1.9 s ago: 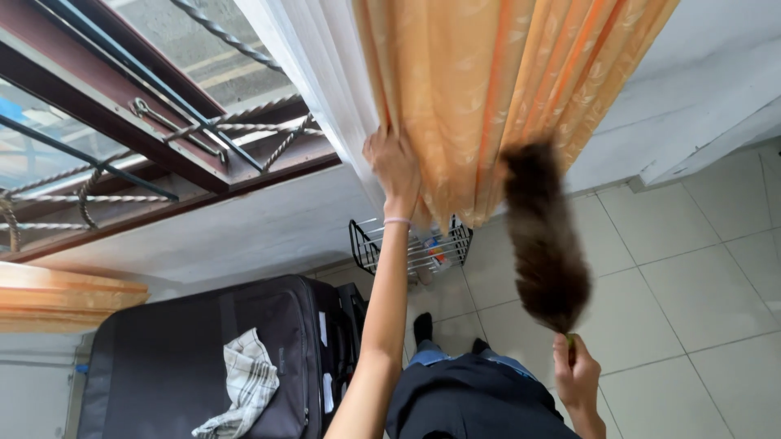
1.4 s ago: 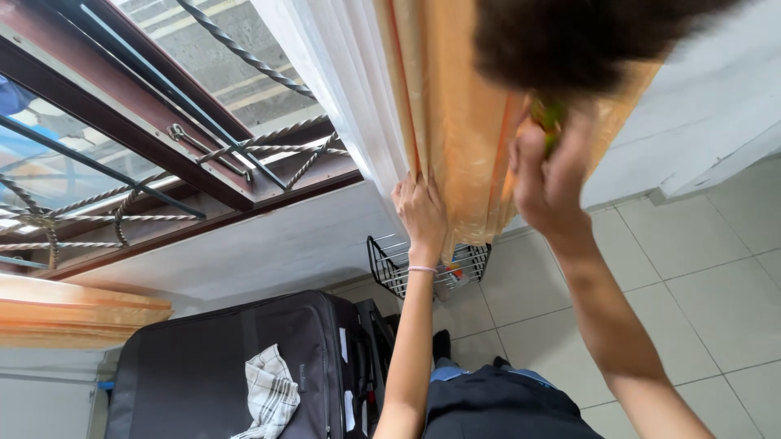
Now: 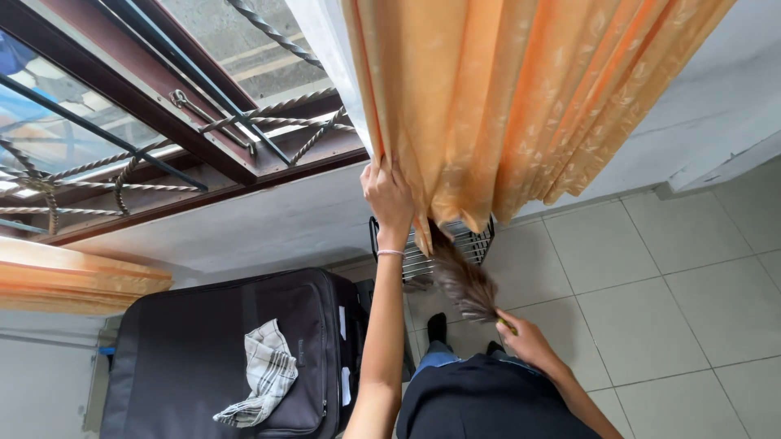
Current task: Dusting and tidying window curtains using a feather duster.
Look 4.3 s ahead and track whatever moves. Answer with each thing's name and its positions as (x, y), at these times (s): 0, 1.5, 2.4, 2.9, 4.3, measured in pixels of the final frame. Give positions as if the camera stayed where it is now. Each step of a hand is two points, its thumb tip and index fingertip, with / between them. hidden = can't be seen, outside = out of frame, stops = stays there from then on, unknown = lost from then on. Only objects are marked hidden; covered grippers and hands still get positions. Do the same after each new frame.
brown feather duster: (464, 278) (526, 272) (507, 60) (474, 248) (485, 285)
orange patterned curtain: (506, 98) (562, 89) (567, 107) (507, 92) (516, 108)
left hand: (393, 162)/(393, 150) (507, 115)/(481, 104) (463, 173)/(459, 158) (406, 173)/(404, 155) (433, 182)/(429, 158)
right hand: (497, 323)/(495, 305) (555, 341)/(555, 323) (538, 161)/(531, 154) (515, 310)/(512, 291) (522, 334)/(517, 317)

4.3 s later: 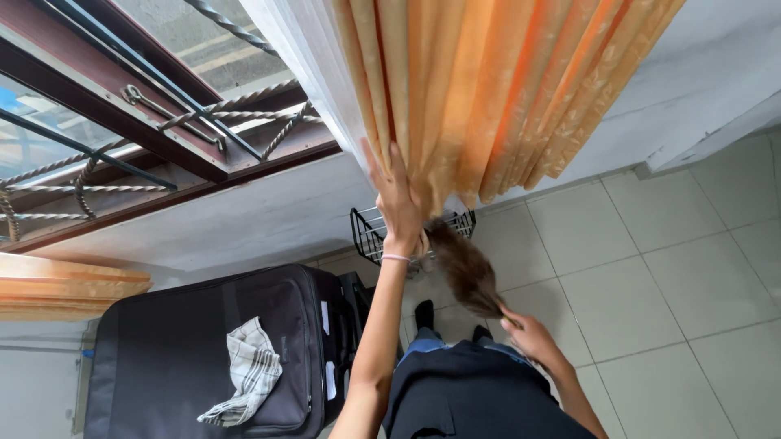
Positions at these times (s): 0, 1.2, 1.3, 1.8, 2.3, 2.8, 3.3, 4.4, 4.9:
brown feather duster: (466, 272) (681, 172) (698, 129) outside (453, 234) (440, 177) (530, 165) (559, 279) (580, 276)
orange patterned curtain: (482, 91) (493, 63) (482, 63) (464, 68) (474, 69) (491, 73) (457, 88) (523, 67) (549, 49)
left hand: (405, 171)/(396, 147) (418, 126)/(420, 116) (404, 131)/(407, 119) (405, 129)/(406, 123) (379, 137)/(377, 120) (410, 149)/(410, 134) (387, 153)/(385, 137) (480, 110)/(471, 98) (491, 74)/(478, 52)
right hand: (503, 319)/(499, 302) (580, 281)/(588, 267) (588, 240)/(577, 246) (459, 51)/(464, 31) (490, 287)/(480, 264) (469, 274)/(464, 249) (541, 276)/(545, 254) (564, 338)/(572, 327) (573, 342)/(583, 331)

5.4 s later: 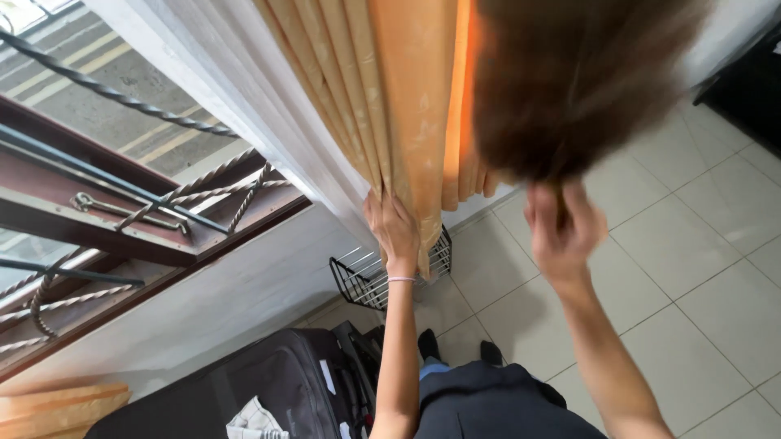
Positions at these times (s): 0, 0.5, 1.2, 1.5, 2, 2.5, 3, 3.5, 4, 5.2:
brown feather duster: (574, 73) (373, 147) (451, 144) (430, 288) (471, 170) (519, 333) (556, 321) (578, 332) (597, 202) (380, 73)
orange patterned curtain: (403, 98) (433, 103) (368, 123) (417, 124) (392, 123) (421, 116) (480, 91) (487, 82) (480, 84) (414, 138)
left hand: (394, 193)/(390, 182) (376, 205)/(376, 196) (377, 211)/(371, 191) (361, 210)/(353, 191) (384, 221)/(373, 192) (380, 215)/(367, 202) (466, 149)/(438, 135) (452, 121)/(453, 115) (484, 120)/(448, 117) (389, 199)/(393, 193)
right hand: (543, 189)/(531, 195) (415, 253)/(406, 226) (477, 295)/(480, 261) (473, 331)/(467, 313) (507, 320)/(503, 312) (553, 379)/(551, 366) (579, 377)/(580, 366) (591, 391)/(594, 383) (578, 304)/(595, 286) (417, 167)/(421, 128)

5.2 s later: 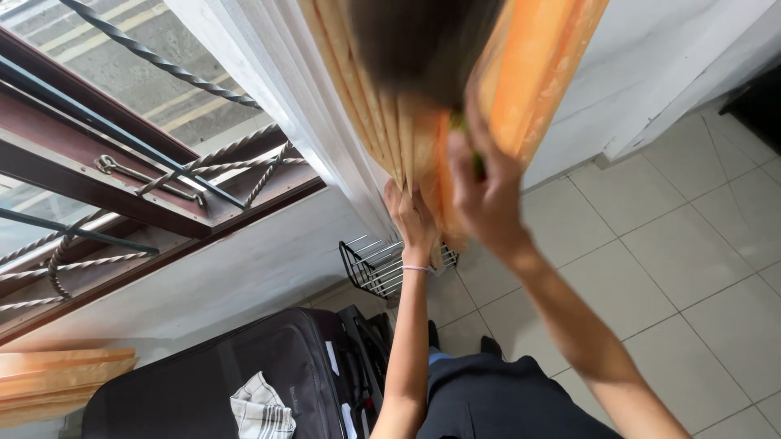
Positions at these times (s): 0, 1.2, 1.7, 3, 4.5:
brown feather duster: (427, 43) (477, 270) (551, 277) (583, 191) (476, 241)
orange patterned curtain: (445, 122) (470, 111) (527, 117) (548, 52) (486, 65)
left hand: (414, 182)/(419, 177) (417, 194)/(411, 177) (459, 142)/(498, 105) (529, 67)/(502, 72) (407, 121)/(407, 113)
right hand: (456, 143)/(463, 104) (518, 323)/(510, 304) (579, 348)/(580, 329) (605, 298)/(611, 275) (521, 292)/(507, 269)

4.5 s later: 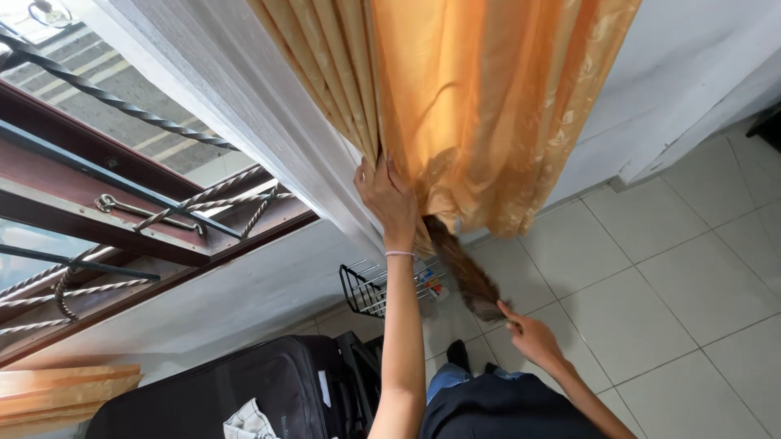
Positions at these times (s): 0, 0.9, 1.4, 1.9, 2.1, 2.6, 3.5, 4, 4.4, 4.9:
brown feather duster: (466, 272) (525, 261) (453, 251) (536, 274) (559, 286) (616, 255) (596, 174) (617, 184) (717, 32) outside
orange patterned curtain: (464, 110) (441, 125) (446, 128) (446, 120) (463, 103) (544, 66) (513, 54) (499, 41) (452, 68) (465, 65)
left hand: (387, 164)/(388, 155) (390, 181)/(394, 172) (409, 182)/(409, 173) (408, 179)/(402, 163) (426, 171)/(443, 146) (543, 110)/(515, 95) (526, 111)/(497, 98) (473, 122)/(471, 115) (463, 205)/(467, 208) (476, 202)/(481, 205)
right hand: (511, 326)/(497, 301) (545, 323)/(546, 300) (493, 322)/(484, 297) (555, 337)/(556, 317) (567, 347)/(571, 332) (628, 322)/(630, 304) (613, 259)/(619, 236) (626, 282)/(637, 262) (648, 197)/(648, 214) (510, 147)/(507, 118)

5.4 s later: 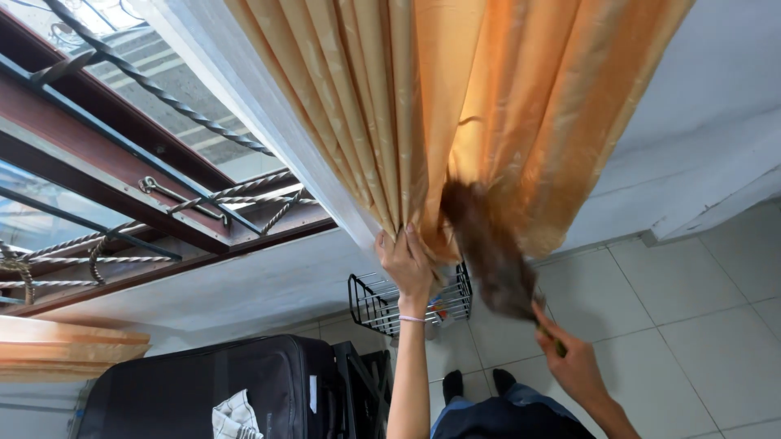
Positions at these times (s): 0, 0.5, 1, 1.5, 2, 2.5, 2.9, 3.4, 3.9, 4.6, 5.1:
brown feather duster: (491, 252) (458, 283) (484, 237) (585, 335) (604, 366) (639, 413) (744, 330) (647, 85) (457, 213) (479, 277) (506, 265)
orange patterned curtain: (458, 116) (452, 125) (483, 128) (468, 143) (529, 123) (533, 110) (502, 114) (474, 126) (479, 121) (480, 127) (485, 130)
left hand: (408, 229)/(413, 223) (403, 227)/(407, 218) (427, 224)/(435, 223) (426, 213)/(420, 201) (529, 173)/(508, 149) (517, 132)/(516, 128) (467, 180)/(466, 168) (452, 216)/(453, 206) (433, 208)/(432, 201) (443, 215)/(447, 204) (456, 219)/(457, 206)
right hand: (538, 336)/(535, 307) (501, 349)/(493, 324) (517, 353)/(520, 322) (606, 393)/(603, 375) (613, 426)/(618, 415) outside (658, 403)/(688, 398) (623, 89)/(651, 70) (488, 300)/(480, 276) (517, 349)/(510, 323) (535, 355)/(536, 329)

